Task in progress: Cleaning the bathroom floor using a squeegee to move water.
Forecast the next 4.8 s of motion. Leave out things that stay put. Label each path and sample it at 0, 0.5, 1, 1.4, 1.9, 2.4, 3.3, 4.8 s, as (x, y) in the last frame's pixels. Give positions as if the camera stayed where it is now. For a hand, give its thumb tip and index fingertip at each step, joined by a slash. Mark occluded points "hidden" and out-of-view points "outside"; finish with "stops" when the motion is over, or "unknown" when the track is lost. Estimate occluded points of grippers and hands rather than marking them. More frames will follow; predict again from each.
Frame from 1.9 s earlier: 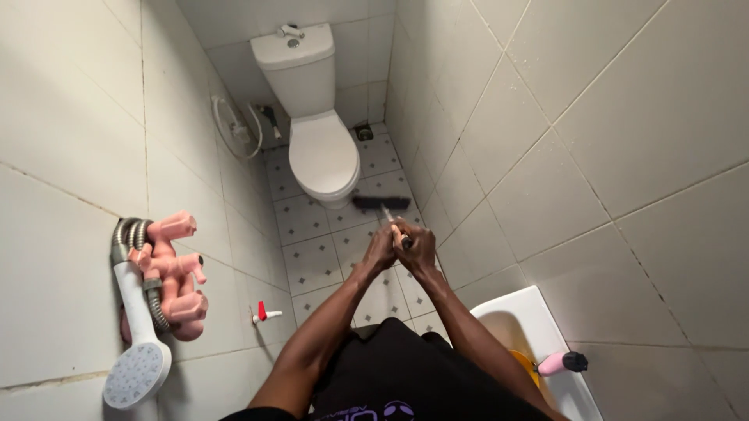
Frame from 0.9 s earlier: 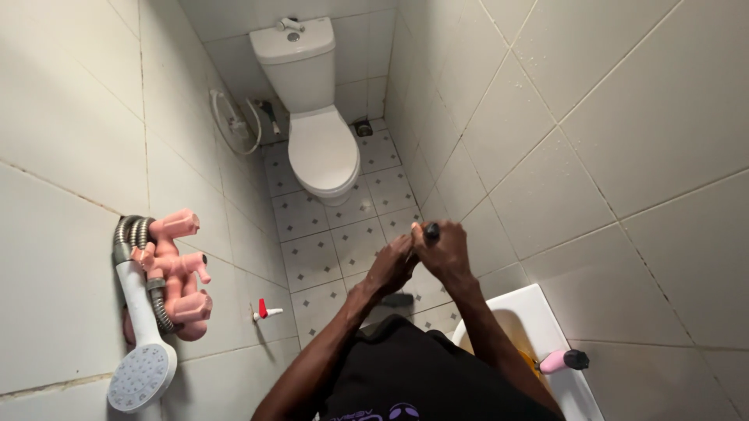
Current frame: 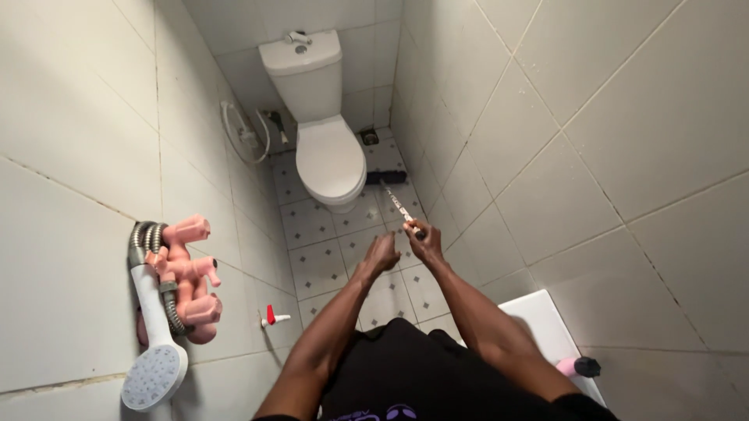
long-handled black floor squeegee: (385, 182) (389, 219) (368, 283) (361, 292) (397, 176) (387, 193) (370, 284) (384, 189)
left hand: (399, 251)/(395, 231) (418, 255)/(418, 241) (408, 283)/(414, 273) (419, 271)/(422, 266) (403, 238)/(395, 224) (400, 267)/(390, 241) (420, 279)/(415, 276) (393, 273)/(386, 251)
right hand: (404, 225)/(408, 226) (407, 249)/(411, 255) (402, 259)/(408, 259) (412, 247)/(422, 263) (405, 205)/(410, 207) (403, 228)/(406, 233) (401, 253)/(409, 270) (403, 220)/(409, 220)

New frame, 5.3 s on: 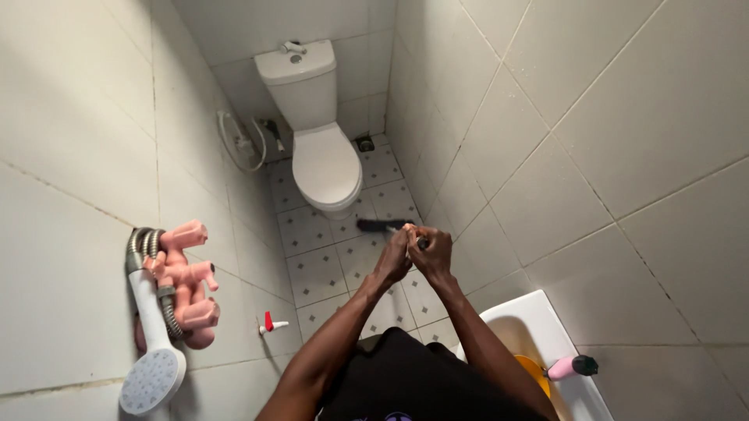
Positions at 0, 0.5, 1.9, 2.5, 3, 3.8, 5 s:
long-handled black floor squeegee: (386, 227) (403, 309) (383, 199) (370, 281) (381, 309) (387, 190) (391, 311)
left hand: (414, 249)/(417, 228) (410, 271)/(412, 265) (402, 228)/(402, 221) (416, 246)/(409, 251) (417, 251)/(411, 252) (394, 224)/(400, 217) (418, 266)/(410, 266)
right hand: (406, 226)/(411, 237) (403, 237)/(412, 254) (387, 218)/(399, 227) (394, 218)/(407, 241) (391, 219)/(404, 242) (385, 218)/(392, 222) (399, 231)/(407, 257)

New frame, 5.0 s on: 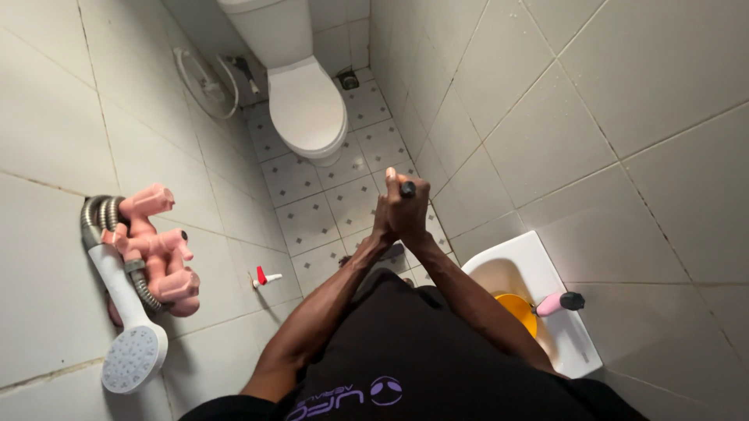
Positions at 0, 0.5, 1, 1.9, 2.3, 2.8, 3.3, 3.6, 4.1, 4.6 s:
long-handled black floor squeegee: (386, 253) (381, 179) (381, 151) (391, 258) (379, 188) (376, 170) (355, 254) (396, 226) (339, 189) (333, 198)
left hand: (413, 205)/(403, 206) (393, 160)/(401, 174) (383, 163)/(384, 168) (411, 207)/(406, 208) (412, 177)/(406, 181) (383, 184)/(384, 188) (402, 216)/(399, 224) (401, 225)/(400, 232) (379, 212)/(372, 217) (363, 212)/(364, 219)
right hand: (391, 169)/(401, 197) (391, 162)/(397, 175) (371, 160)/(382, 172) (390, 180)/(399, 205) (394, 161)/(401, 176) (370, 182)/(380, 196) (383, 198)/(395, 224) (379, 206)/(389, 229) (352, 215)/(363, 225) (339, 217)/(349, 227)

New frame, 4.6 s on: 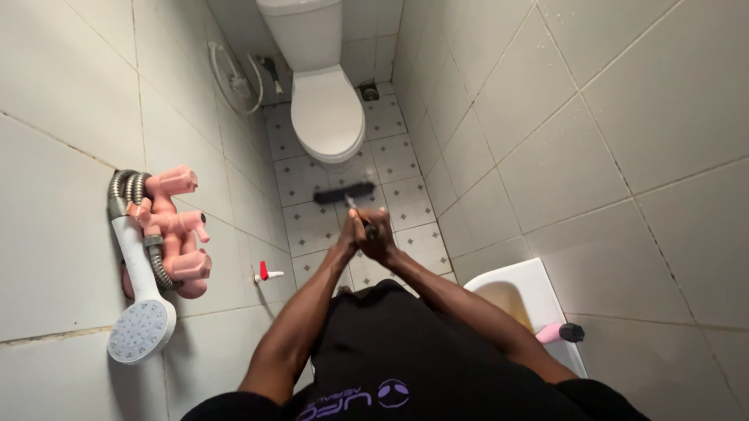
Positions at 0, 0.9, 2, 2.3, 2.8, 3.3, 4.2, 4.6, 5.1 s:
long-handled black floor squeegee: (346, 195) (333, 248) (346, 233) (337, 276) (320, 218) (305, 189) (341, 294) (317, 254) (278, 140)
left hand: (372, 214)/(371, 222) (361, 209)/(361, 222) (379, 239)/(376, 247) (385, 237)/(387, 254) (367, 228)/(352, 234) (343, 231)/(339, 230) (379, 249)/(376, 256) (357, 233)/(349, 245) (317, 198)/(317, 195)
right hand: (352, 212)/(359, 224) (350, 214)/(361, 227) (359, 232)/(368, 243) (360, 232)/(373, 251) (342, 228)/(353, 234) (320, 242)/(334, 246) (354, 250)/(370, 265) (335, 243)/(348, 258) (294, 202)/(295, 203)

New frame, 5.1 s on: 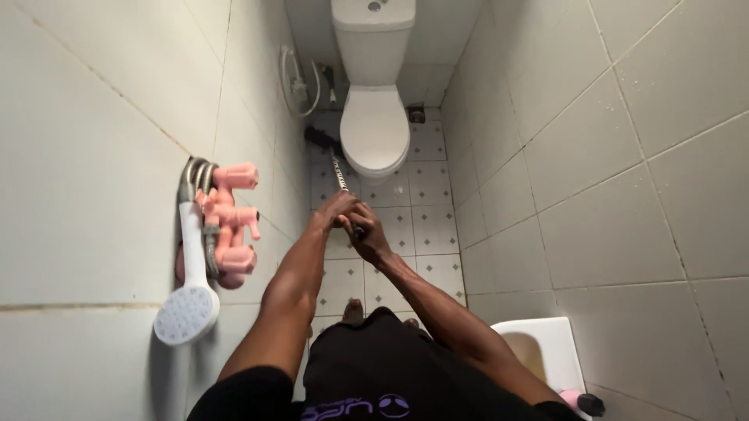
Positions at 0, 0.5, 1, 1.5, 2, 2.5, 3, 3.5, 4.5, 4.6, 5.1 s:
long-handled black floor squeegee: (332, 153) (331, 152) (326, 198) (349, 293) (352, 373) (373, 317) (359, 301) (365, 373) (385, 279) (383, 272) (389, 305)
left hand: (352, 214)/(353, 212) (345, 205)/(350, 204) (368, 259)/(363, 256) (387, 313)/(376, 314) (400, 330)/(391, 334) (397, 344)/(386, 345) (386, 352)/(382, 343) (395, 390)/(389, 390) (403, 299)/(398, 300) (395, 294)/(395, 296) (413, 332)/(405, 335)
right hand: (339, 218)/(339, 219) (334, 221)/(337, 219) (346, 269)/(350, 271) (369, 315)/(376, 329) (381, 350)/(388, 372) (373, 377)/(379, 386) (366, 374)/(379, 387) (381, 410)/outside (394, 325)/(400, 333) (387, 325)/(395, 336) (394, 357)/(402, 368)

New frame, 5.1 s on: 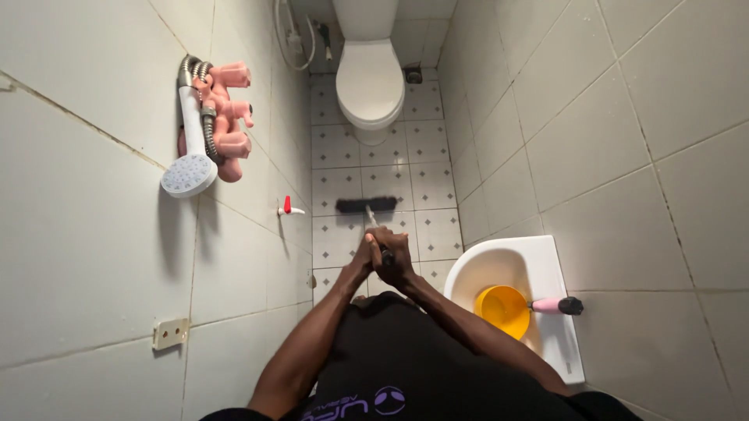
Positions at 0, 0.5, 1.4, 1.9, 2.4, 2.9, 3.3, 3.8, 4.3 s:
long-handled black floor squeegee: (367, 207) (349, 276) (346, 188) (342, 250) (329, 285) (338, 165) (332, 181) (333, 225) (340, 255)
left hand: (395, 241)/(388, 245) (383, 224)/(393, 230) (369, 225)/(366, 220) (390, 252)/(380, 253) (393, 245)/(385, 245) (371, 212)/(365, 213) (365, 235)/(364, 230) (385, 245)/(377, 246) (387, 252)/(379, 252)
right hand: (369, 236)/(378, 249) (374, 223)/(384, 247) (352, 226)/(365, 234) (372, 240)/(378, 256) (372, 223)/(379, 246) (344, 212)/(355, 222) (342, 230)/(354, 240) (357, 237)/(367, 250) (358, 240)/(372, 256)

